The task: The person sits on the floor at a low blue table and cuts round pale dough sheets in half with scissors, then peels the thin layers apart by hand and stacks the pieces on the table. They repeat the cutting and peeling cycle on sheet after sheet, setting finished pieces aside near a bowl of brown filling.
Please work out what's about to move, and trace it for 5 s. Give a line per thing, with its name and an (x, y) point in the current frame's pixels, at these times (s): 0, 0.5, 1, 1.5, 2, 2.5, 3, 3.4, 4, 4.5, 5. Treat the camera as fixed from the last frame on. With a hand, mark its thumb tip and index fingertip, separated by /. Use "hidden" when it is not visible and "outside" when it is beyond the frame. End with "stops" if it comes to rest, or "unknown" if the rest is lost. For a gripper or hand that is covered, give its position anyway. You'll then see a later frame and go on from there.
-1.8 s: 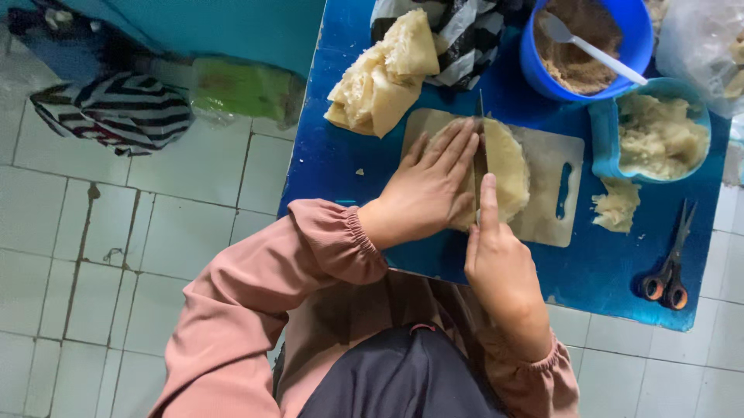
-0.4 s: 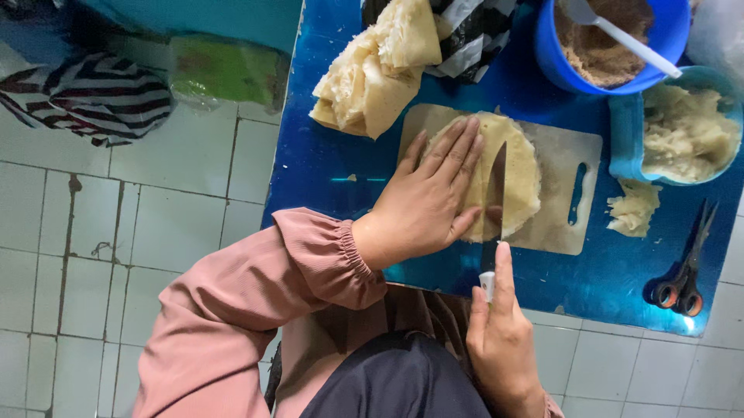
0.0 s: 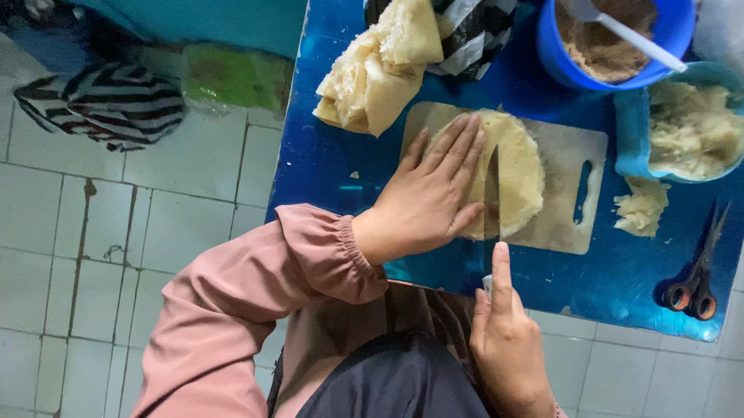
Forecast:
knife with green and white handle: (491, 246) (490, 245) (489, 243) (498, 248) (598, 207) (609, 227) stops
black scissors with orange-lined handles: (701, 268) (701, 268) (701, 268) (701, 268) (701, 268) (668, 251) (503, 300) (490, 263) (493, 257) stops
left hand: (483, 204)/(481, 127) (593, 135)/(619, 65) (587, 145)/(618, 84) (573, 96)/(586, 9) (442, 177)/(405, 140) (436, 185)/(410, 171) (446, 179)/(436, 150) (455, 192)/(444, 160) (467, 197)/(452, 162) stops
right hand: (479, 294)/(505, 246) (475, 288)/(508, 240) (476, 291)/(507, 240) (471, 279)/(503, 241) (563, 239)/(583, 208) (647, 278)/(668, 269) (501, 337)/(486, 308) (489, 292)/(470, 274) (486, 285)/(473, 267) (484, 283)/(479, 265) (488, 281)/(482, 263)

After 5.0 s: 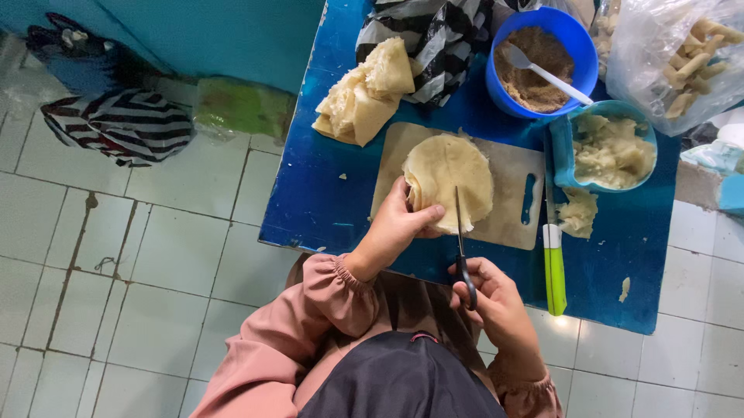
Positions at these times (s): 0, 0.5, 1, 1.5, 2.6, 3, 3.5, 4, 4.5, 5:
black scissors with orange-lined handles: (462, 253) (467, 241) (456, 238) (450, 234) (446, 232) (453, 237) (454, 228) (457, 226) (458, 224) (456, 218)
stack of pale dough sheets: (449, 182) (447, 183) (447, 182) (444, 180) (432, 176) (444, 172) (449, 168) (451, 162) (444, 156) (438, 152)
left hand: (441, 208)/(430, 180) (442, 210)/(432, 178) (444, 168)/(436, 152) (439, 177)/(419, 153) (430, 151)/(424, 135) (444, 166)/(437, 113) (450, 159)/(438, 90) (455, 166)/(445, 86) (452, 146)/(453, 108) (450, 152)/(454, 134)
right hand: (458, 281)/(454, 267) (467, 270)/(461, 260) (453, 265)/(447, 254) (444, 263)/(439, 251) (442, 263)/(441, 246) (444, 276)/(442, 249) (444, 268)/(444, 243) (442, 265)/(450, 241) (447, 259)/(454, 237) (442, 260)/(450, 232)

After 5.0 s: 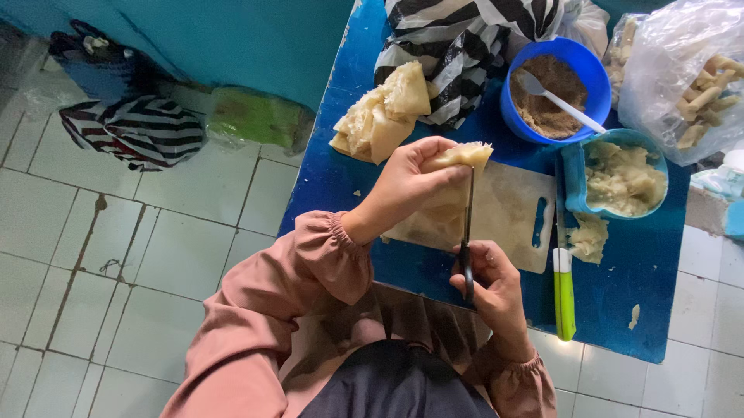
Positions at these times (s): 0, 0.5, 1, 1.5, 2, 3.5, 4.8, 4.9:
black scissors with orange-lined handles: (467, 238) (469, 229) (468, 224) (474, 211) (561, 213) (402, 282) (400, 269) (425, 285)
stack of pale dough sheets: (453, 174) (459, 181) (452, 185) (451, 191) (464, 219) (385, 239) (351, 240) (364, 240)
left hand: (464, 174)/(468, 156) (468, 179)/(468, 156) (461, 169)/(460, 164) (466, 180)/(461, 180) (467, 231)/(481, 211) (382, 237)/(382, 229) (358, 235)/(362, 228) (364, 253)/(374, 221)
right hand: (451, 279)/(459, 251) (452, 268)/(458, 244) (455, 263)/(464, 240) (460, 250)/(469, 231) (485, 234)/(514, 209) (390, 320)/(397, 305) (387, 305)/(390, 291) (403, 325)/(407, 301)

